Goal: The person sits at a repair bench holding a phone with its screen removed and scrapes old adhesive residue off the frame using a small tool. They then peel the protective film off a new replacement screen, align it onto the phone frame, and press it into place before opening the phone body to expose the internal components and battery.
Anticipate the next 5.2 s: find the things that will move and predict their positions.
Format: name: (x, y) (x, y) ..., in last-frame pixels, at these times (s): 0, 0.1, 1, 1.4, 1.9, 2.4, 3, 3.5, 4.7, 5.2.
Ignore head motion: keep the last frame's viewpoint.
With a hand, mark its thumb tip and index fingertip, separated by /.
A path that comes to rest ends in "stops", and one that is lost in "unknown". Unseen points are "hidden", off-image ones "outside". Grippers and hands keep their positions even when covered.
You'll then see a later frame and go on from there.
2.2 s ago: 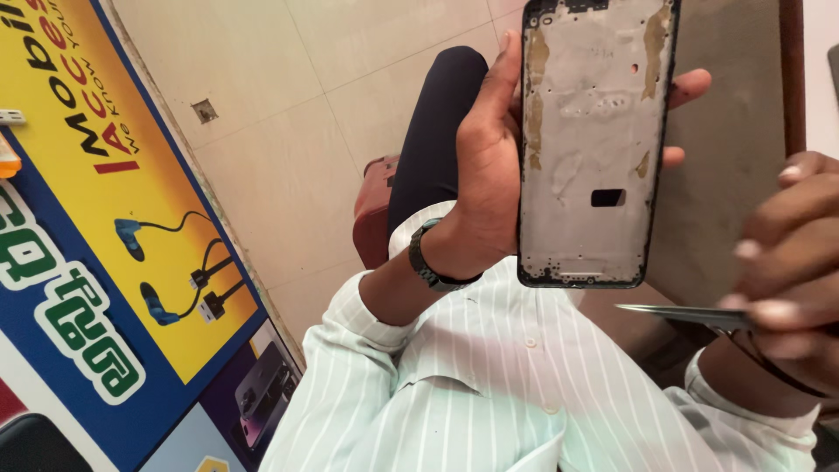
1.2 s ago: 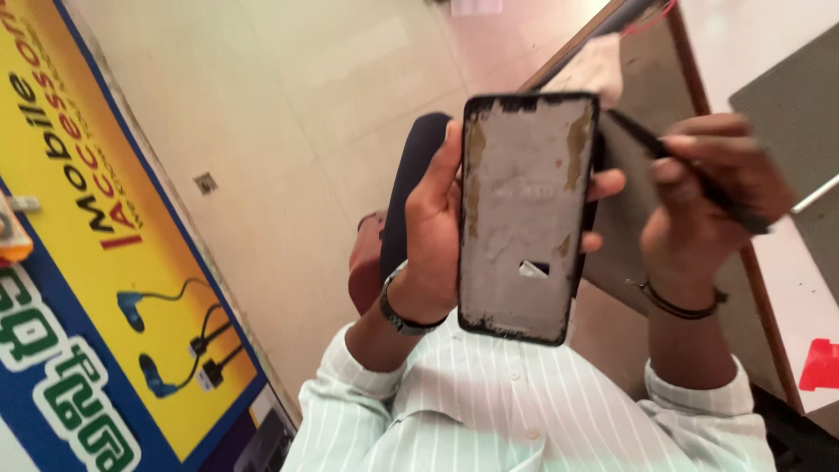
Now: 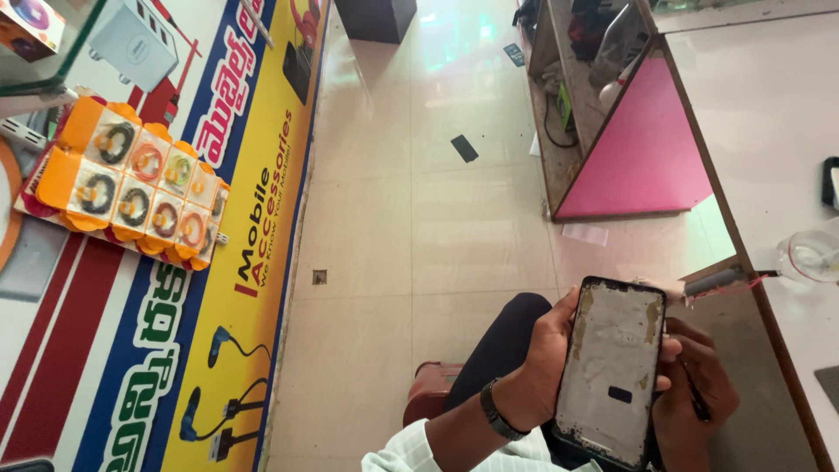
phone frame without screen: (610, 371) (610, 370) (617, 368) (618, 368) (624, 372) (631, 378) (637, 384) (634, 385) (641, 392) (650, 401)
black tweezers: (692, 388) (689, 385) (691, 364) (708, 376) (720, 376) (740, 374) (761, 368) (761, 371) (738, 415) (771, 423)
left hand: (578, 288)/(642, 314) (579, 285)/(640, 310) (590, 291)/(657, 320) (588, 289)/(651, 315) (595, 292)/(663, 317) (609, 295)/(667, 324) (613, 304)/(687, 342) (616, 303)/(695, 337) (609, 304)/(688, 343) (624, 306)/(711, 344)
right hand: (666, 348)/(665, 340) (664, 350)/(665, 340) (700, 360)/(689, 345) (710, 364)/(698, 341) (704, 363)/(704, 350) (731, 368)/(737, 363) (742, 360)/(743, 361) (750, 366)/(753, 367) (687, 390)/(701, 392) (741, 400)/(746, 408)

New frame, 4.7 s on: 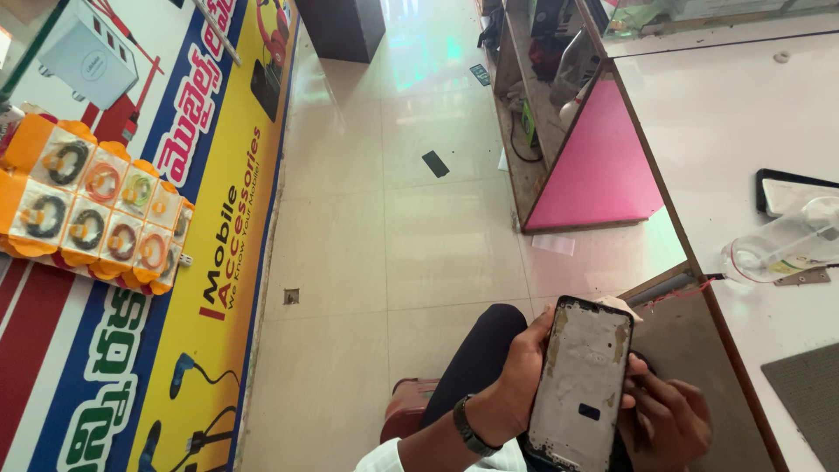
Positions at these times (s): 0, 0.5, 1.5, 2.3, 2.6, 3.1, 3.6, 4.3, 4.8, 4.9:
phone frame without screen: (581, 383) (589, 390) (629, 408) (626, 404) (628, 404) (641, 434) (630, 454) (620, 446) outside outside
black tweezers: (662, 397) (692, 403) (822, 417) hidden hidden hidden hidden outside stops
crumpled beige cloth: (620, 307) (620, 307) (769, 413) (714, 429) (723, 429) (798, 459) outside outside (829, 380) (829, 380)
left hand: (553, 307)/(616, 337) (565, 307)/(634, 336) (606, 325)/(677, 363) (603, 326)/(655, 360) (606, 325)/(658, 361) (628, 341)/(717, 388) (623, 365)/(701, 412) (605, 361)/(675, 395) (651, 398)/(720, 471) (646, 392)/(715, 462)
right hand: (622, 379)/(633, 379) (667, 385)/(672, 392) (797, 408)/(779, 395) (697, 403)/(668, 381) (695, 422)/(688, 416) (799, 467)/(796, 448) outside outside outside/(726, 418) outside/(718, 415)

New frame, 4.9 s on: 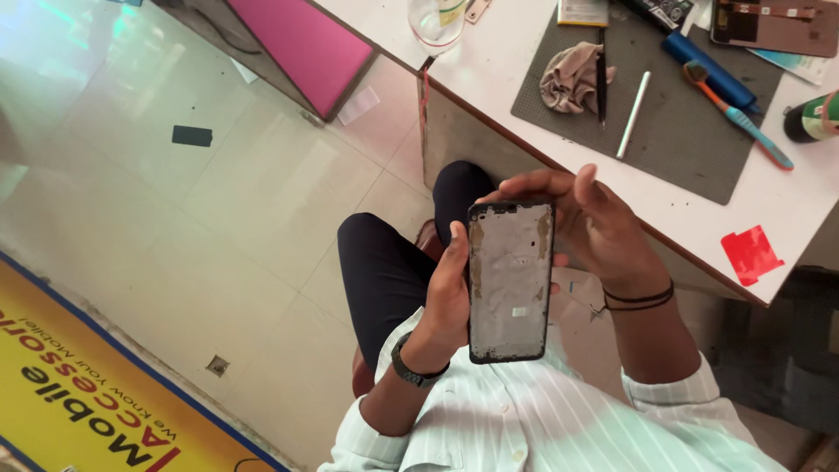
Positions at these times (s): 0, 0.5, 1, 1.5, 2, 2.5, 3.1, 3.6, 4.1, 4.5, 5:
phone frame without screen: (509, 281) (494, 277) (485, 263) (467, 239) (459, 231) (458, 232) (454, 228) (465, 213) (463, 212) stops
left hand: (451, 224)/(535, 221) (436, 221)/(518, 214) (433, 207)/(490, 195) (408, 202)/(464, 188) (390, 195)/(433, 191) (391, 196)/(432, 189) (398, 191)/(431, 188) (421, 172)/(441, 193) (415, 174)/(436, 184) (410, 176)/(423, 187) (405, 179)/(437, 174)
right hand: (588, 171)/(505, 191) (542, 182)/(501, 185) (513, 161)/(483, 158) (481, 133)/(462, 132) (455, 161)/(437, 132) (456, 162)/(441, 136) (458, 161)/(447, 126) (464, 167)/(452, 136) (461, 164)/(449, 129) (454, 156)/(446, 120) (446, 163)/(433, 131)

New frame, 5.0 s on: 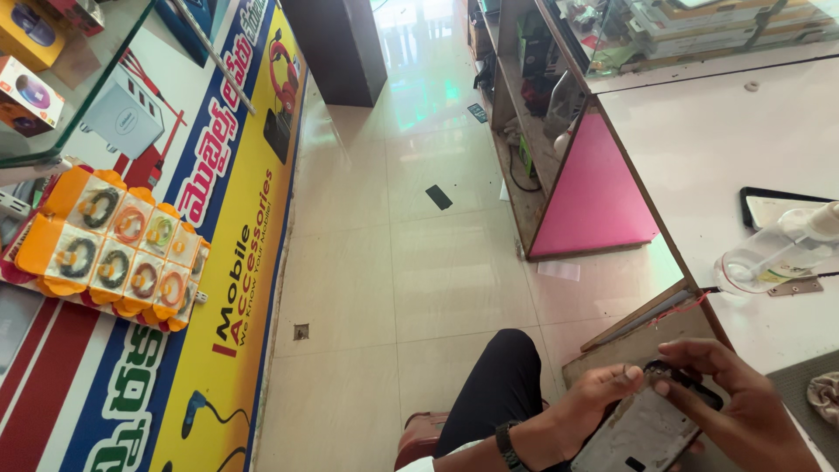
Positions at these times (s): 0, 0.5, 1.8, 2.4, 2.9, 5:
phone frame without screen: (645, 427) (645, 427) (621, 468) (614, 444) (618, 440) (650, 428)
left hand: (631, 367)/(655, 387) (633, 369)/(656, 388) (609, 398)/(665, 449) (602, 377)/(651, 412) (598, 372)/(651, 402) (619, 360)/(691, 396)
right hand: (662, 387)/(666, 356) (661, 388)/(669, 356) outside outside outside outside

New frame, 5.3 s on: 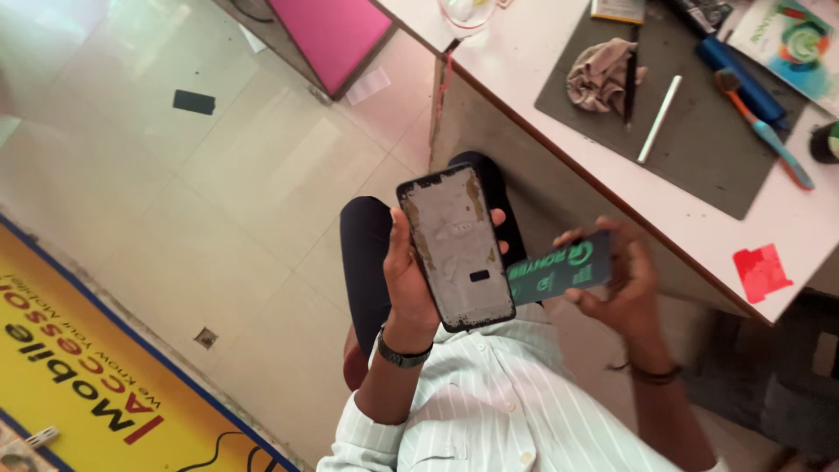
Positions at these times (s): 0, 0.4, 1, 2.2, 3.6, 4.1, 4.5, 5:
phone frame without screen: (455, 248) (445, 264) (453, 261) (449, 189) (519, 134) (578, 49) (584, 52) (574, 58)
replacement phone screen: (560, 267) (523, 315) (516, 334) (720, 211) (804, 293) (787, 296) (761, 278) (719, 264)
left hand: (392, 213)/(469, 189) (388, 226)/(458, 207) (403, 220)/(470, 207) (363, 174)/(443, 128) (469, 79)/(538, 70) outside outside/(578, 12) outside/(549, 3)
right hand: (563, 290)/(596, 220) (527, 333)/(541, 278) (528, 369)/(524, 310) (671, 351)/(669, 181) outside/(716, 284) outside/(712, 275) (827, 315)/(693, 259) (784, 296)/(656, 248)

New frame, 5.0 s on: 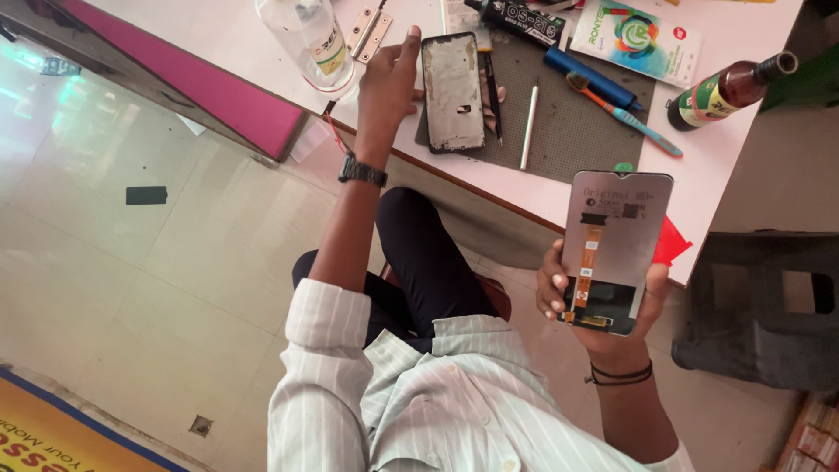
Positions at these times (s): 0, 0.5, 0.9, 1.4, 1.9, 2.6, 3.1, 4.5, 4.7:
replacement phone screen: (613, 252) (533, 245) (453, 272) (367, 277) (362, 284) (332, 275) (352, 274) (529, 89) (517, 76)
left hand: (417, 20)/(414, 51) (415, 237)/(455, 173) (373, 257)/(471, 237) (284, 330)/(414, 240) (277, 364)/(371, 240) (253, 316)/(371, 219) (272, 305)/(391, 220) (425, 116)/(377, 66) (395, 48)/(401, 62)
right hand: (674, 268)/(560, 248) (599, 254)/(487, 258) (515, 260)/(433, 250) (471, 255)/(483, 232) (377, 300)/(380, 289) (434, 301)/(442, 315) (575, 205)/(578, 201) (551, 141)/(528, 120) (537, 108)/(511, 97)

